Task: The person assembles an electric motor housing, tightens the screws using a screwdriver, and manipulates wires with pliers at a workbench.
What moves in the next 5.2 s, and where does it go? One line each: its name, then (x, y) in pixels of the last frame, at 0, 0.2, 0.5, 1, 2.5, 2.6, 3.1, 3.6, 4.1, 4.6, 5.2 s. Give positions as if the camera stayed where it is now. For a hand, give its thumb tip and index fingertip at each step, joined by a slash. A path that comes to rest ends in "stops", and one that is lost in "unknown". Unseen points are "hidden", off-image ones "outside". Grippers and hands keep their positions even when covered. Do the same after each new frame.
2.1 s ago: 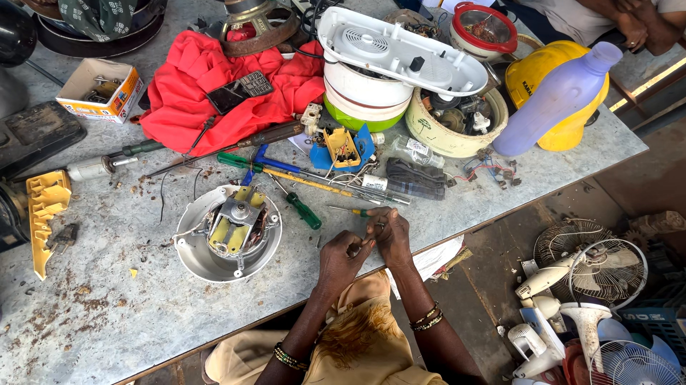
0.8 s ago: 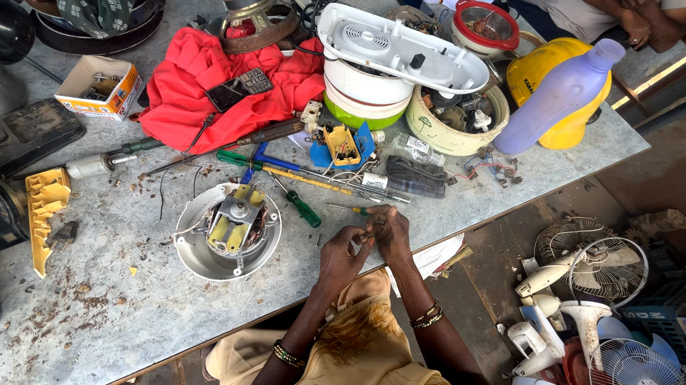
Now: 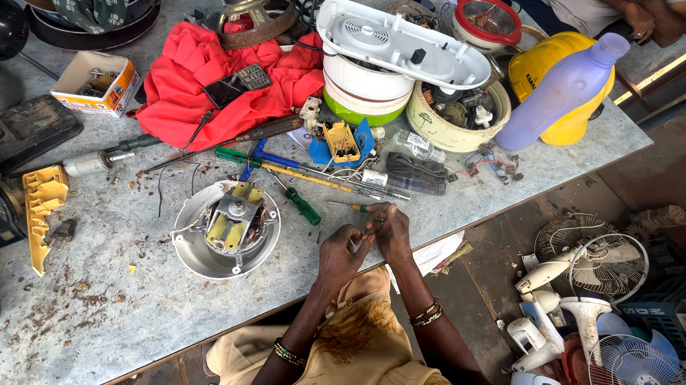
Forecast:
left hand: (372, 239)/(360, 240) (371, 236)/(359, 241) (369, 231)/(358, 238) (347, 229)/(336, 228) (372, 231)/(355, 205) (373, 230)/(355, 205) (370, 231)/(343, 203) (350, 226)/(322, 197) (349, 226)/(348, 206) stops
right hand: (395, 206)/(370, 210) (398, 192)/(375, 200) (439, 96)/(406, 100) (326, 227)/(309, 226) (309, 239)/(310, 206) (310, 238)/(311, 206) (319, 233)/(318, 206) (419, 195)/(408, 188) (419, 194)/(406, 188) (458, 81)/(443, 77) (464, 63)/(442, 59)

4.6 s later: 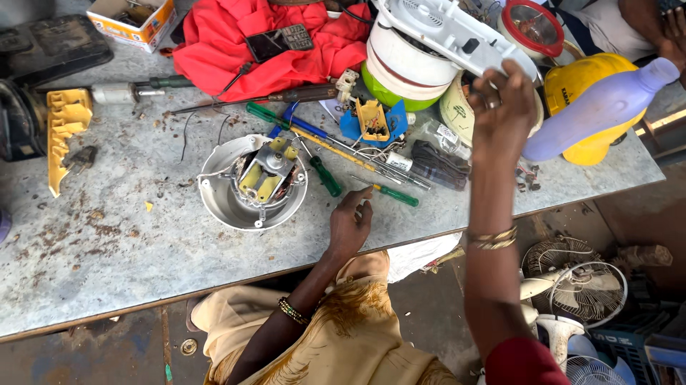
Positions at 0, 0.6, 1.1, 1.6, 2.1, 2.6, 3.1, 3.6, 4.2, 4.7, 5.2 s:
left hand: (367, 205)/(371, 187) (366, 207)/(371, 189) (367, 209)/(372, 193) (368, 208)/(373, 196) (368, 209)/(373, 198) (368, 209)/(373, 198) (369, 209)/(375, 198) (372, 207)/(378, 196) (368, 206)/(373, 193) (364, 206)/(370, 192) (378, 209)/(386, 191)
right hand: (518, 80)/(501, 73) (522, 64)/(500, 56) (462, 174)/(455, 170) (458, 174)/(447, 172) (457, 173)/(443, 172) (457, 174)/(442, 173) (487, 77)/(455, 62) (432, 72)/(400, 78) (387, 169)/(383, 181) (472, 354)/(442, 307) (518, 382)/(487, 358)

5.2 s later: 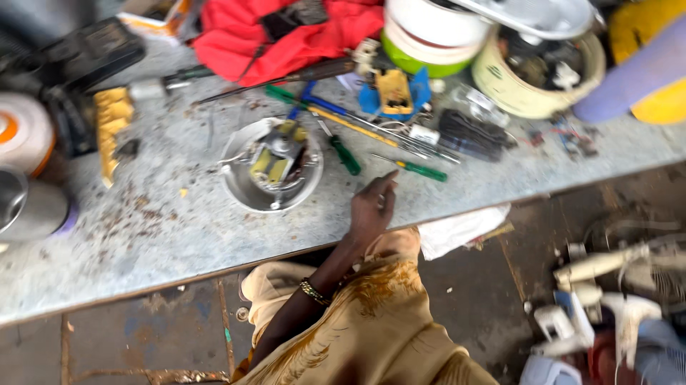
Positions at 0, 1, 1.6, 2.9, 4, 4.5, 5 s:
pliers with red and pink handles: hidden hidden hidden outside (273, 173) (256, 176) (297, 177)
left hand: (390, 187)/(397, 169) (299, 169)/(235, 122) (273, 230)/(213, 211) (303, 243)/(273, 233) (242, 139)/(284, 140) (213, 149)/(254, 134) (245, 165)/(272, 139)
right hand: (496, 372)/(453, 345) (337, 144)/(298, 113) outside outside (431, 270)/(391, 227) (334, 231)/(320, 190) (335, 206)/(316, 175)

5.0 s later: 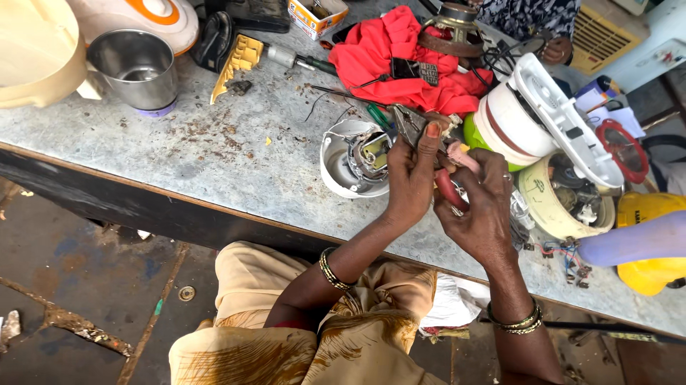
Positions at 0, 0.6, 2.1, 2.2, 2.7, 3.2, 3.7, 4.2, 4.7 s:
pliers with red and pink handles: (439, 160) (450, 172) (464, 138) (464, 135) (462, 140) (463, 129) (464, 133) (464, 140) (479, 138)
left hand: (432, 129)/(446, 126) (441, 192)/(429, 183) (434, 154)/(436, 131) (434, 147)/(431, 129) (439, 160)/(438, 126) (429, 148)/(429, 123) (429, 147)/(427, 120) (440, 156)/(439, 124) (417, 168)/(421, 111)
right hand: (438, 200)/(446, 169) (459, 204)/(470, 179) (518, 151)/(520, 134) (510, 143)/(513, 124) (498, 190)/(465, 119) (531, 143)/(501, 100) (497, 130)/(493, 111) (500, 164)/(506, 131) (512, 135)/(509, 120)

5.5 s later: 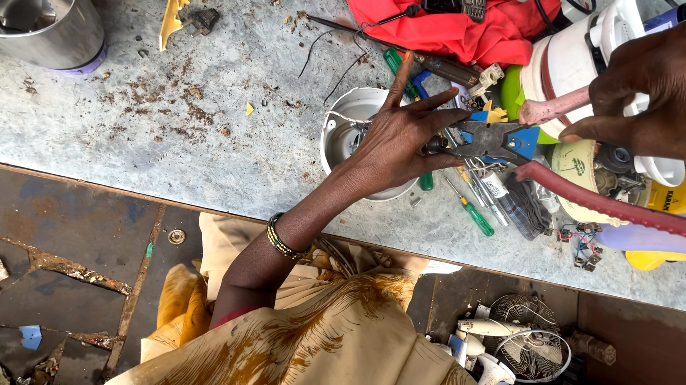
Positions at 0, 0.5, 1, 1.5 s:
left hand: (455, 168)/(464, 117) (453, 170)/(461, 128) (450, 161)/(457, 115) (451, 168)/(449, 124)
right hand: (577, 142)/(611, 129) (555, 205)/(559, 131) (580, 189)/(590, 128) (555, 172)/(558, 94)

